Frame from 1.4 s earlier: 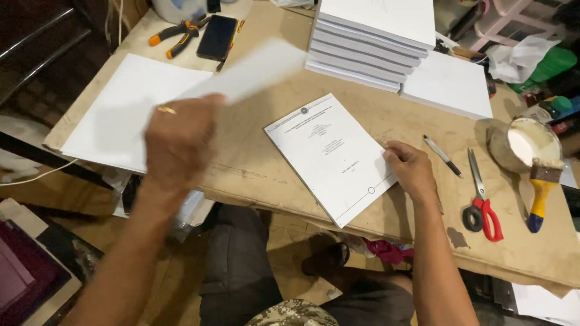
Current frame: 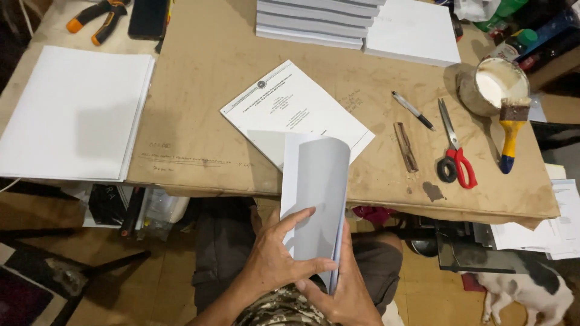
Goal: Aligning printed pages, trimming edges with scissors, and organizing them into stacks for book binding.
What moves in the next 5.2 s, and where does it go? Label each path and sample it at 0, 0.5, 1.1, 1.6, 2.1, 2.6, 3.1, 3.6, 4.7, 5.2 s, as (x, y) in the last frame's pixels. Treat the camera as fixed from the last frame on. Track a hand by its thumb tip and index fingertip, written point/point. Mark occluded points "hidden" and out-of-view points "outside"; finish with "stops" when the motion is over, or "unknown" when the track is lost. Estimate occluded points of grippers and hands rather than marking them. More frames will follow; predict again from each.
printed page block with title page: (295, 116) (295, 116) (295, 116) (295, 116) (256, 103) (276, 164) (304, 178) (310, 189) stops
folded white paper sheet: (313, 199) (314, 143) (288, 106) (309, 128) (279, 121) hidden hidden hidden hidden hidden
folded white paper sheet: (339, 217) (403, 202) (372, 190) (508, 198) (318, 137) (327, 154) (333, 132) (313, 138) stops
left hand: (331, 265)/(314, 209) (258, 168)/(259, 179) (254, 52)/(256, 71) (328, 113)/(324, 120) (272, 104)/(237, 78) (291, 172)/(242, 132) (276, 207)/(254, 158) (258, 193)/(244, 164) (259, 198)/(240, 160) (261, 200)/(240, 159)
right hand: (299, 276)/(344, 215) (410, 247)/(410, 231) (389, 234)/(380, 236) (521, 278)/(524, 296) (362, 153)/(363, 146) (348, 225)/(341, 228) (397, 167)/(397, 157) (379, 170)/(384, 161) (388, 195)/(391, 178) (389, 199)/(391, 183)

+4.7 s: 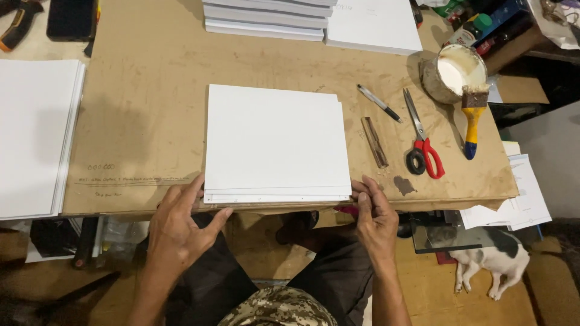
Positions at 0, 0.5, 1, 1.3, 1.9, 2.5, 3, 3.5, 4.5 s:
left hand: (228, 213)/(203, 173) (230, 214)/(203, 172) (233, 211)/(208, 174) (230, 213)/(206, 174) (227, 226)/(200, 187) (231, 223)/(206, 188) (228, 219)/(204, 185) (209, 201)/(201, 180) (209, 201)/(202, 182)
right hand: (363, 195)/(364, 176) (363, 198)/(364, 181) (364, 195)/(366, 178) (367, 195)/(369, 180) (358, 198)/(361, 184) (362, 197)/(363, 185) (362, 198)/(364, 185) (351, 199)/(362, 183) (356, 197)/(362, 183)

